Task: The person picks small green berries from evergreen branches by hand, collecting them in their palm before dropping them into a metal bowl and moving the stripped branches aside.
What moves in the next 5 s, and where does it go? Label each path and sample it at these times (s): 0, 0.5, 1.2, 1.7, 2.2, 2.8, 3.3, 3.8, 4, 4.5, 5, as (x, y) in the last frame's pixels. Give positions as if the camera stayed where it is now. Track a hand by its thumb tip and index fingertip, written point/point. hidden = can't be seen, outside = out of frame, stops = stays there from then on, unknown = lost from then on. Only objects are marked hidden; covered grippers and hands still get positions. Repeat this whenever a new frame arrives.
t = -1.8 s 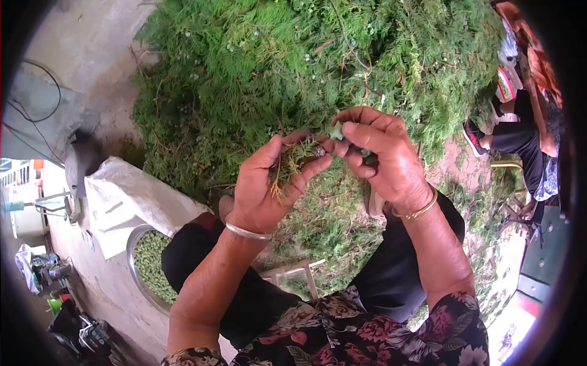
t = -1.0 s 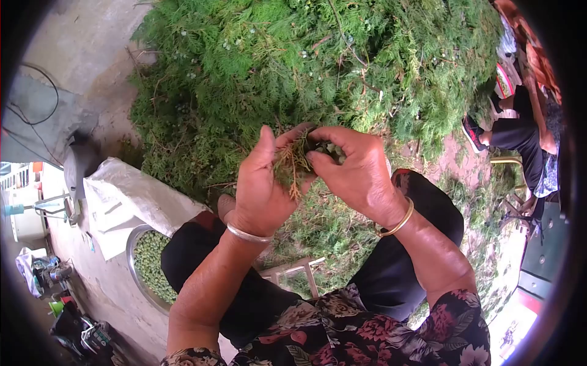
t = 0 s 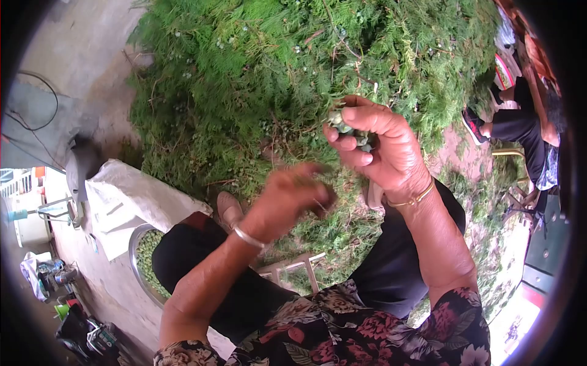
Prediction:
handful of green berries: (353, 134) (374, 139) (378, 141) (385, 140) (372, 136) (376, 146) (357, 156) (338, 165) (331, 169) (286, 180) (245, 191)
small sprig with green berries: hidden hidden hidden hidden hidden (302, 169) (279, 179) (251, 161) (262, 162) hidden hidden
left hand: (317, 179)/(319, 174) (333, 267)/(338, 255) (283, 207)/(279, 202) (278, 215)/(279, 214) (281, 210)/(278, 209) (299, 169)/(302, 160) (277, 177)/(283, 167) (231, 147)/(251, 143) (228, 141)/(263, 145) (304, 191)/(311, 169) (234, 162)/(249, 169)
right hand: (352, 112)/(339, 106) (372, 112)/(356, 112) (381, 114)/(365, 129) (382, 111)/(363, 120) (375, 121)/(366, 136) (363, 116)/(359, 128) (309, 165)/(314, 175) (318, 211)/(307, 200) (307, 147)/(314, 163) (269, 199)/(268, 191) (275, 173)/(285, 127)

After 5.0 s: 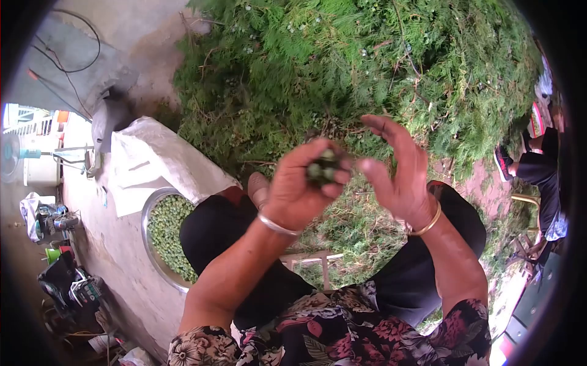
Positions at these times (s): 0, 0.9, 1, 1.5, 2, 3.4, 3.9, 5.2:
left hand: (319, 139)/(332, 149) (188, 178)/(182, 168) (228, 160)/(221, 149) (332, 119)/(324, 120) (314, 97)/(315, 99) (322, 167)/(323, 158) (344, 148)/(342, 128) (346, 202)/(349, 176)
right hand: (362, 159)/(379, 119) (390, 121)/(393, 116) (401, 123)/(401, 117) (438, 127)/(434, 132) (442, 145)/(437, 140) (407, 143)/(414, 152) (422, 153)/(425, 155) (402, 159)/(410, 157)

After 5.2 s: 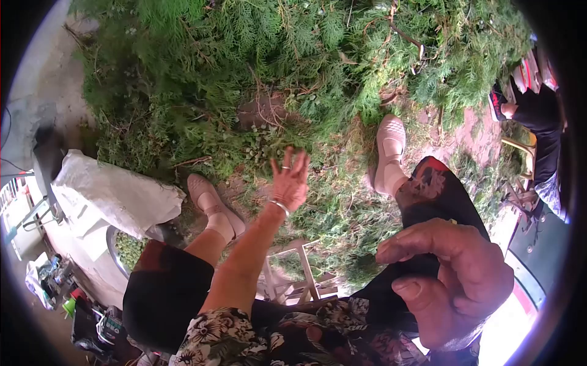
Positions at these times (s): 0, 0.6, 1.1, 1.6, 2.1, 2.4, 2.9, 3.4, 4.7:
left hand: (309, 184)/(306, 153) (300, 157)/(296, 150) (284, 163)/(285, 160) (302, 168)/(302, 163) (311, 160)/(311, 156) (315, 181)/(315, 184) (294, 165)/(290, 158) (279, 176)/(278, 177) (312, 189)/(307, 185)
right hand: (396, 279)/(415, 235) (459, 261)/(465, 213) (463, 266)/(471, 224) (465, 262)/(471, 218) (462, 256)/(471, 218) (462, 263)/(472, 220) (455, 263)/(464, 220) (448, 268)/(460, 223) (452, 274)/(465, 227)

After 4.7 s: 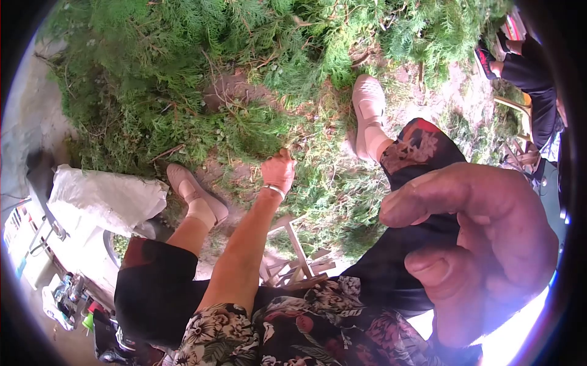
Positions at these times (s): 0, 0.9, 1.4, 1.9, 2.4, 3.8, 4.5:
left hand: (291, 162)/(284, 159) (227, 100)/(226, 95) (255, 107)/(254, 111) (265, 136)/(268, 133) (278, 107)/(277, 102) (250, 148)/(251, 145) (247, 149)/(250, 148)
right hand: (414, 267)/(439, 188) (419, 270)/(444, 187) (424, 267)/(444, 191) (409, 267)/(434, 188) (409, 262)/(435, 184) (402, 268)/(433, 192) (398, 281)/(431, 199)

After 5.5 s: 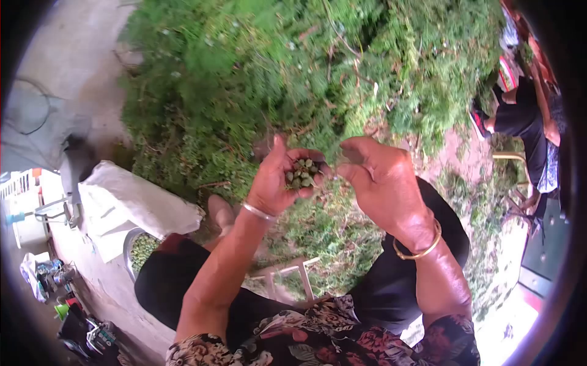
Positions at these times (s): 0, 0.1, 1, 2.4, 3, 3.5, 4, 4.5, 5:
handful of green berries: (302, 174) (291, 183) (264, 206) hidden (146, 218) (102, 287) hidden hidden hidden
left hand: (270, 132)/(320, 156) (252, 129)/(314, 164) (255, 168)/(275, 173) (239, 217)/(243, 221) (131, 201)/(134, 199) (90, 283)/(92, 277) (172, 296)/(172, 294) (177, 280)/(179, 285) (175, 279)/(175, 280)
right hand: (346, 163)/(350, 148) (322, 171)/(325, 149) (270, 217)/(269, 198) (248, 202)/(253, 204) (261, 238)/(262, 240) (273, 285)/(275, 282) (114, 316)/(115, 311) (130, 290)/(134, 284) (128, 280)/(132, 276)

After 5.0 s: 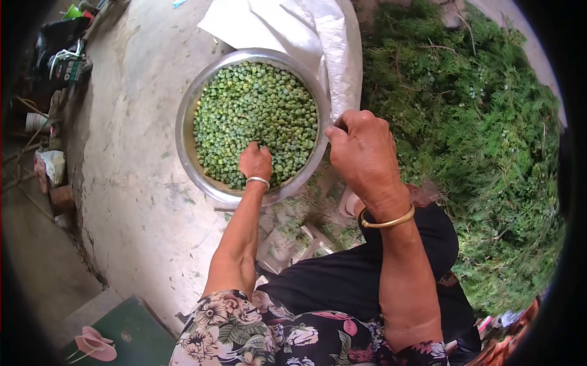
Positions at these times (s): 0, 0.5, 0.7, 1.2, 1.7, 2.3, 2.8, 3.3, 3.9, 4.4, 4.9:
left hand: (263, 148)/(258, 147) (258, 148)/(257, 151) (252, 158)/(252, 160) (282, 183)/(292, 180) (303, 228)/(305, 221) (259, 157)/(265, 143) (260, 167)/(257, 156) (460, 171)/(462, 157) (410, 192)/(418, 189) (402, 204)/(410, 198) (447, 207)/(445, 206)
right hand: (332, 130)/(342, 135) (336, 129)/(345, 136) (336, 130)/(344, 136) (293, 178)/(294, 167) (287, 165)/(286, 147) (327, 122)/(325, 126) (427, 150)/(410, 147) (501, 250)/(499, 248) (501, 271)/(498, 268) (499, 275)/(494, 272) (498, 265)/(496, 263)

